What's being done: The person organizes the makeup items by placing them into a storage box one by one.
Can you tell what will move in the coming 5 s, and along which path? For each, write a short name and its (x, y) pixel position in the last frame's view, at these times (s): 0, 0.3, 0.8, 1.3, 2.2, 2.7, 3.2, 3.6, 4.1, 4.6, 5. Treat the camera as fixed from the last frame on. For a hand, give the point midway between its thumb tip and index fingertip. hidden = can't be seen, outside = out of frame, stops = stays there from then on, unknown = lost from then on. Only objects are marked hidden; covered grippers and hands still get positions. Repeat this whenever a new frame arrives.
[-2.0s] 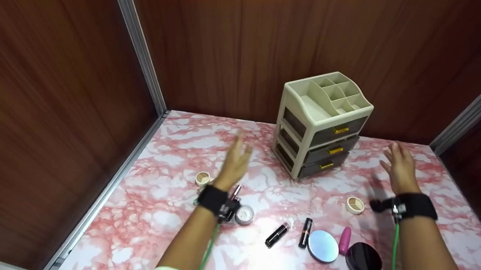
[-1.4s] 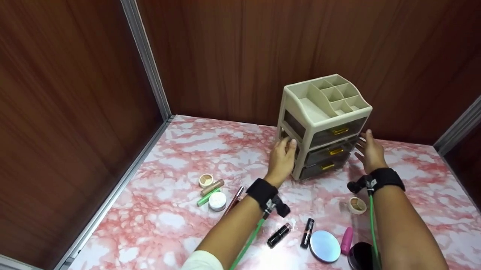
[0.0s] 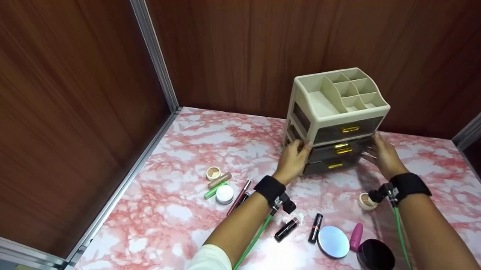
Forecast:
cream makeup storage box: (336, 122) (334, 124) (327, 127) (318, 131) stops
translucent drawer with gold handle: (347, 130) (347, 130) (347, 130) (347, 130) (347, 130) (347, 130) (347, 130) (347, 130) (311, 139) (312, 145) (314, 152)
left hand: (312, 143) (307, 143) (292, 142) (280, 140) (281, 145) (278, 145) (278, 156) stops
right hand: (376, 130) (373, 136) (364, 144) (352, 153) (341, 161) (346, 163) (312, 171) (312, 163) (317, 141) (318, 150) (319, 165)

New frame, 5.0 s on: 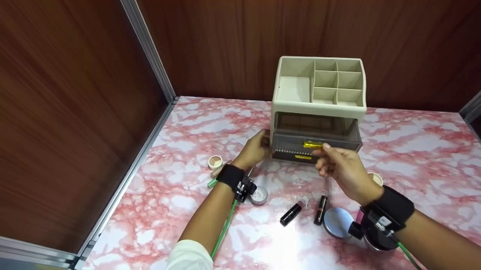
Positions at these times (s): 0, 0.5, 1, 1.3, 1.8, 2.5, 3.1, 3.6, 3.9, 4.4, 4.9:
translucent drawer with gold handle: (316, 135) (317, 140) (316, 144) stops
round black-lidded jar: (377, 240) (377, 240) (377, 240) (377, 240) (377, 240) (377, 240) (377, 240) (375, 233) (379, 235) (378, 233) (384, 225)
right hand: (321, 147) (323, 159) (320, 166) (321, 167) (335, 178) (418, 191) (388, 217) (369, 227) (377, 230) (376, 230) (380, 222)

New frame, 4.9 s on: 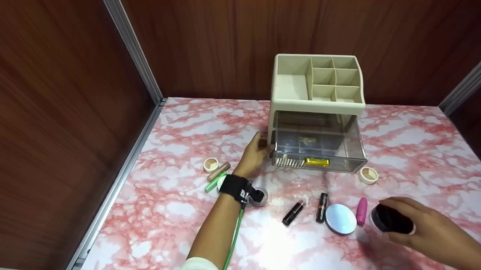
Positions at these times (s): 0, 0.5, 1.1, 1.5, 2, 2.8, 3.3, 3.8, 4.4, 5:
round black-lidded jar: (392, 219) (405, 198) (399, 170) (377, 150) (344, 131) (305, 133) (293, 137) (292, 141) (292, 144) (301, 145)
right hand: (383, 216) (397, 196) (390, 169) (368, 148) (336, 128) (296, 129) (288, 133) (285, 137) (292, 135) (369, 174)

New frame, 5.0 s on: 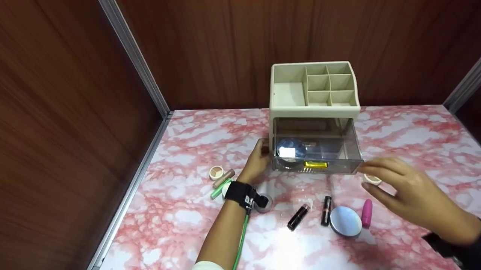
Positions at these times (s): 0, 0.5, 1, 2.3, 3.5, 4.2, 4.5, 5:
round silver compact: (346, 221) (346, 221) (345, 221) (340, 220) (332, 129) (324, 136) stops
right hand: (364, 175) (355, 207) (354, 216) (340, 216) (326, 134) (318, 145) (322, 145) (327, 149)

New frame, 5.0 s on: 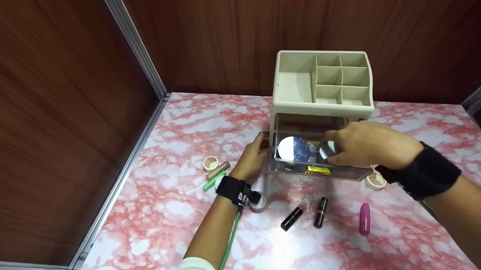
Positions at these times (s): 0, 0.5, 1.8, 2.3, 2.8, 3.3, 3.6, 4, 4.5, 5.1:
translucent drawer with gold handle: (320, 149) (320, 149) (322, 145) (319, 131) (318, 127) (317, 128) (320, 129) (319, 129) (319, 130) (314, 129)
round silver compact: (329, 151) (330, 151) (334, 129) (334, 129) (334, 129) (334, 129) (334, 129) (334, 129) (334, 129) hidden
left hand: (276, 139) (277, 138) (277, 164) (276, 136) (275, 120) stops
right hand: (330, 152) (329, 154) (364, 166) (360, 141) (358, 123) (358, 123) (361, 124) (357, 124) (352, 127) (351, 127)

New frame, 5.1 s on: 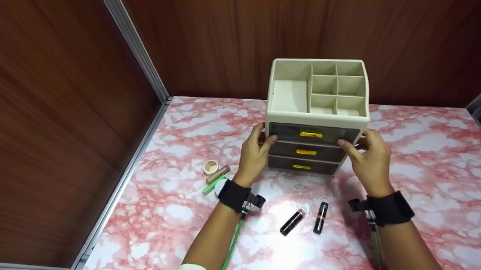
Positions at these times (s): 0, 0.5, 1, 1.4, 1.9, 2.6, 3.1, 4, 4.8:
translucent drawer with gold handle: (307, 152) (307, 152) (307, 152) (306, 152) (307, 158) (308, 169) (308, 173) stops
left hand: (277, 127) (275, 128) (266, 128) (270, 135) (270, 135) (271, 136) stops
right hand: (350, 133) (352, 134) (324, 154) (314, 150) (315, 165) (316, 188) (315, 197) (316, 221) (366, 180)

